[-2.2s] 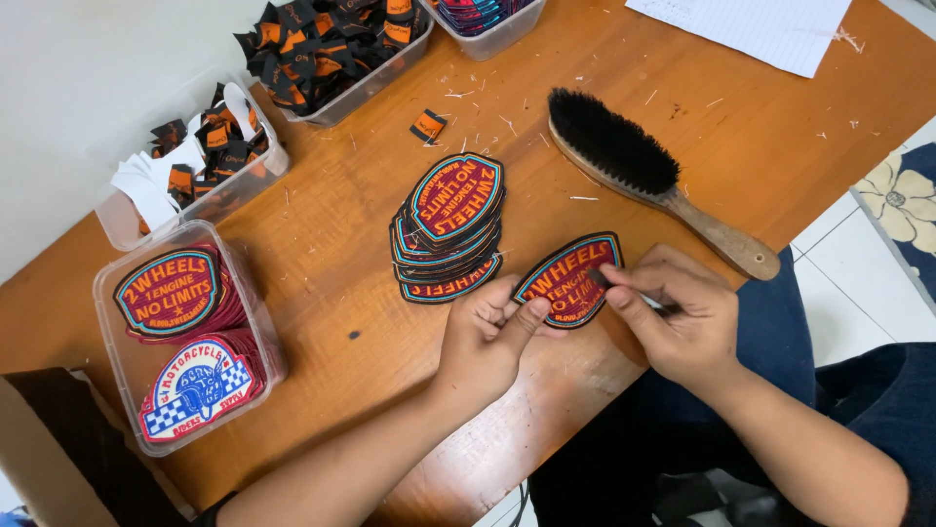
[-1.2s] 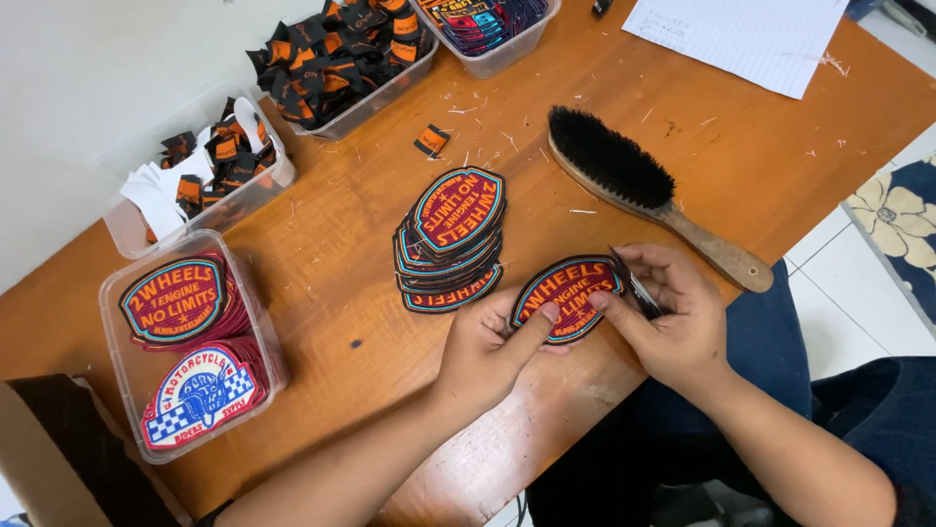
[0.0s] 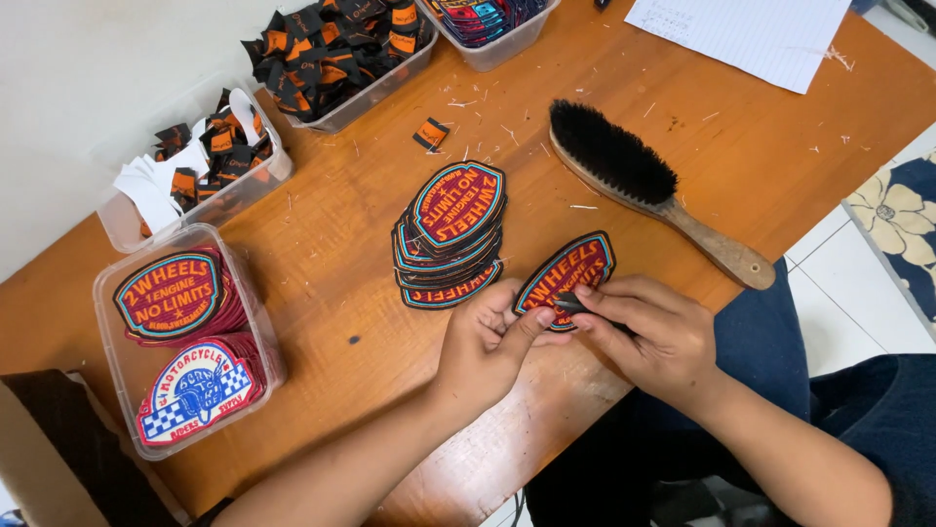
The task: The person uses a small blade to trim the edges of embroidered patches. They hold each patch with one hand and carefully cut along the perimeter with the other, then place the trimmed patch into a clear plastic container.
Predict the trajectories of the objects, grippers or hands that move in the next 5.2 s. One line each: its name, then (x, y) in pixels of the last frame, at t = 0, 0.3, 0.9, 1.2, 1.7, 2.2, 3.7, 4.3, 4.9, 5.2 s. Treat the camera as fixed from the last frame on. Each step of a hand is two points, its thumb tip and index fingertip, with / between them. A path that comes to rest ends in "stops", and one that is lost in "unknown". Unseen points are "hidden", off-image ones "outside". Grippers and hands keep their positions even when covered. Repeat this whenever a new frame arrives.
small black thread snips: (592, 313) (592, 316) (594, 319) (627, 297) (623, 301) (613, 310) (609, 310) stops
right hand: (577, 311)/(578, 299) (574, 316)/(576, 304) (576, 312)/(577, 308) (596, 293)/(606, 277) (590, 292)/(602, 279) (582, 300)/(588, 288) (588, 302)/(591, 297) (585, 302)/(584, 302) stops

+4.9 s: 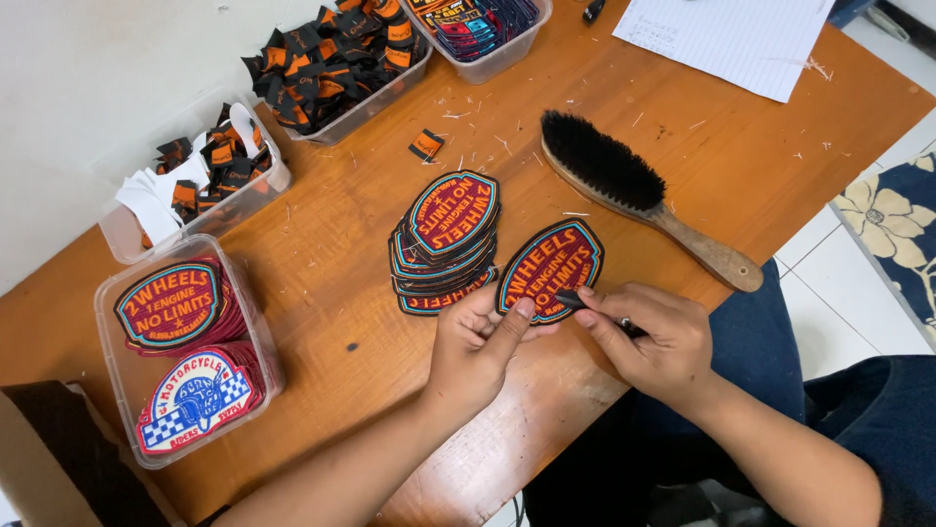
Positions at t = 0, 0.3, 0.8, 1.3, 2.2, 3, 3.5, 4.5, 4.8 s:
red "2 Wheels No Limits" embroidered patch: (550, 272) (551, 272) (551, 272) (553, 273) (563, 304) (560, 302) (556, 285) (545, 272) (548, 272)
small black thread snips: (600, 313) (596, 314) (596, 315) (618, 302) (629, 292) (630, 292) (595, 320) (576, 317) (579, 318)
left hand: (534, 300)/(547, 287) (535, 303)/(549, 286) (536, 302)/(550, 286) (536, 302)/(552, 287) (530, 291)/(550, 276) (550, 305)/(548, 278) (521, 280)/(527, 262) (526, 287)/(526, 268) (526, 290)/(527, 268)
right hand: (579, 306)/(582, 307) (575, 307)/(576, 304) (577, 309)/(574, 310) (600, 294)/(600, 288) (605, 283)/(592, 293) (605, 288)/(594, 300) (564, 324)/(567, 286) (558, 315)/(553, 290) (561, 312)/(553, 286)

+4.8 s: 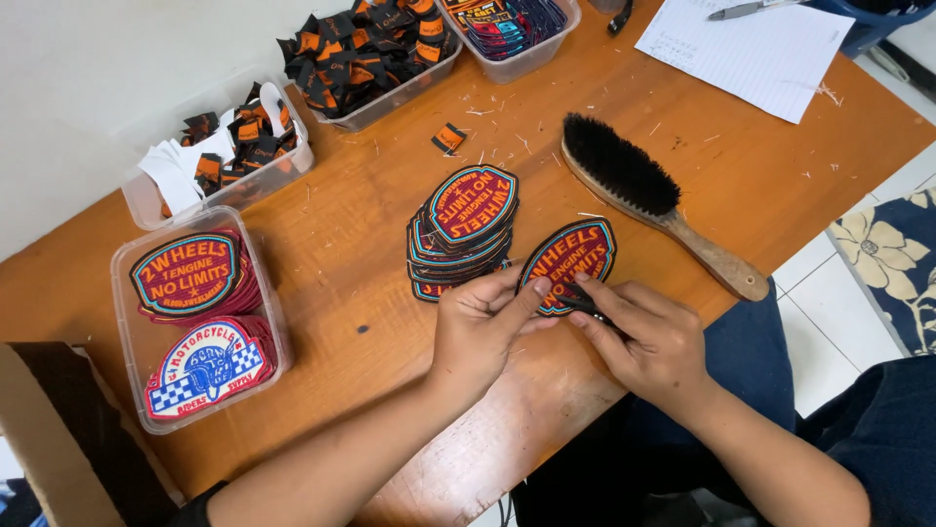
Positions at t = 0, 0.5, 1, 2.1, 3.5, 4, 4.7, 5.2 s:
small black thread snips: (597, 312) (599, 312) (597, 312) (601, 316) (602, 319) (606, 319) (609, 320) (657, 282)
right hand: (578, 306)/(573, 279) (579, 308)/(577, 283) (582, 306)/(577, 282) (584, 314)/(581, 287) (580, 314)/(576, 303) (581, 317)/(581, 307) (583, 315)/(582, 310) (619, 291)/(652, 234)

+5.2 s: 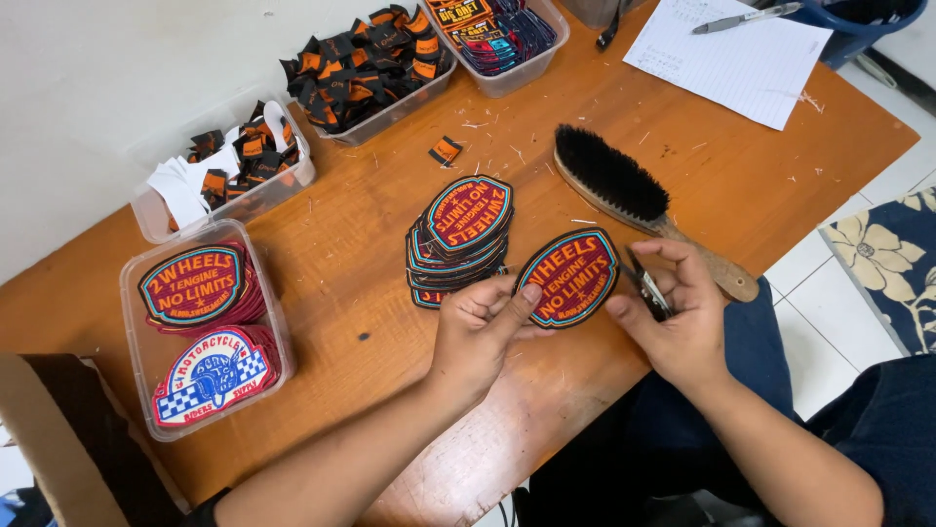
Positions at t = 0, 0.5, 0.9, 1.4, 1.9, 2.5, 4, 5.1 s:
red "2 Wheels No Limits" embroidered patch: (567, 278) (567, 292) (567, 289) (562, 292) (542, 289) stops
small black thread snips: (646, 285) (632, 298) (633, 296) (638, 290) (602, 317) stops
left hand: (537, 286)/(545, 277) (550, 292)/(557, 269) (574, 319)/(557, 267) (562, 321)/(552, 268) (555, 307)/(543, 271) (555, 307)/(548, 277) (554, 310)/(551, 301) (552, 307)/(551, 290)
right hand: (610, 295)/(640, 239) (584, 309)/(605, 283) (586, 312)/(610, 276) (610, 288)/(612, 278) (580, 313)/(582, 294) (579, 313)/(581, 297) (582, 311)/(579, 294) (581, 311)/(573, 308)

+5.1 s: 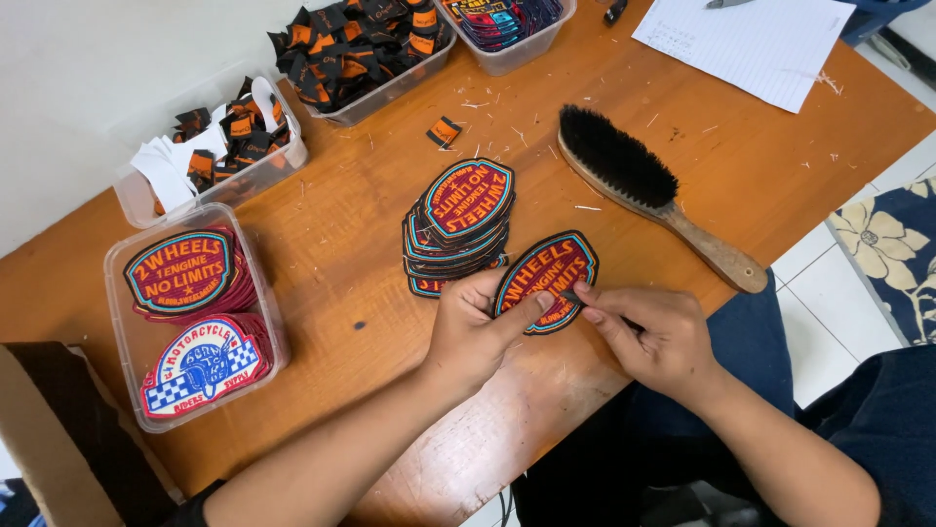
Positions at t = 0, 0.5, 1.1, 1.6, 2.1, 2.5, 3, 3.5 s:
left hand: (556, 297)/(555, 279) (552, 292)/(547, 267) (555, 291)/(550, 264) (550, 290)/(548, 271) (560, 295)/(551, 266) (553, 303)/(552, 269) (554, 294)/(553, 276) (554, 297)/(557, 304)
right hand: (586, 301)/(578, 297) (584, 304)/(579, 299) (583, 302)/(573, 308) (597, 292)/(587, 282) (590, 290)/(580, 281) (586, 294)/(577, 281) (589, 293)/(579, 277) (587, 306)/(585, 287)

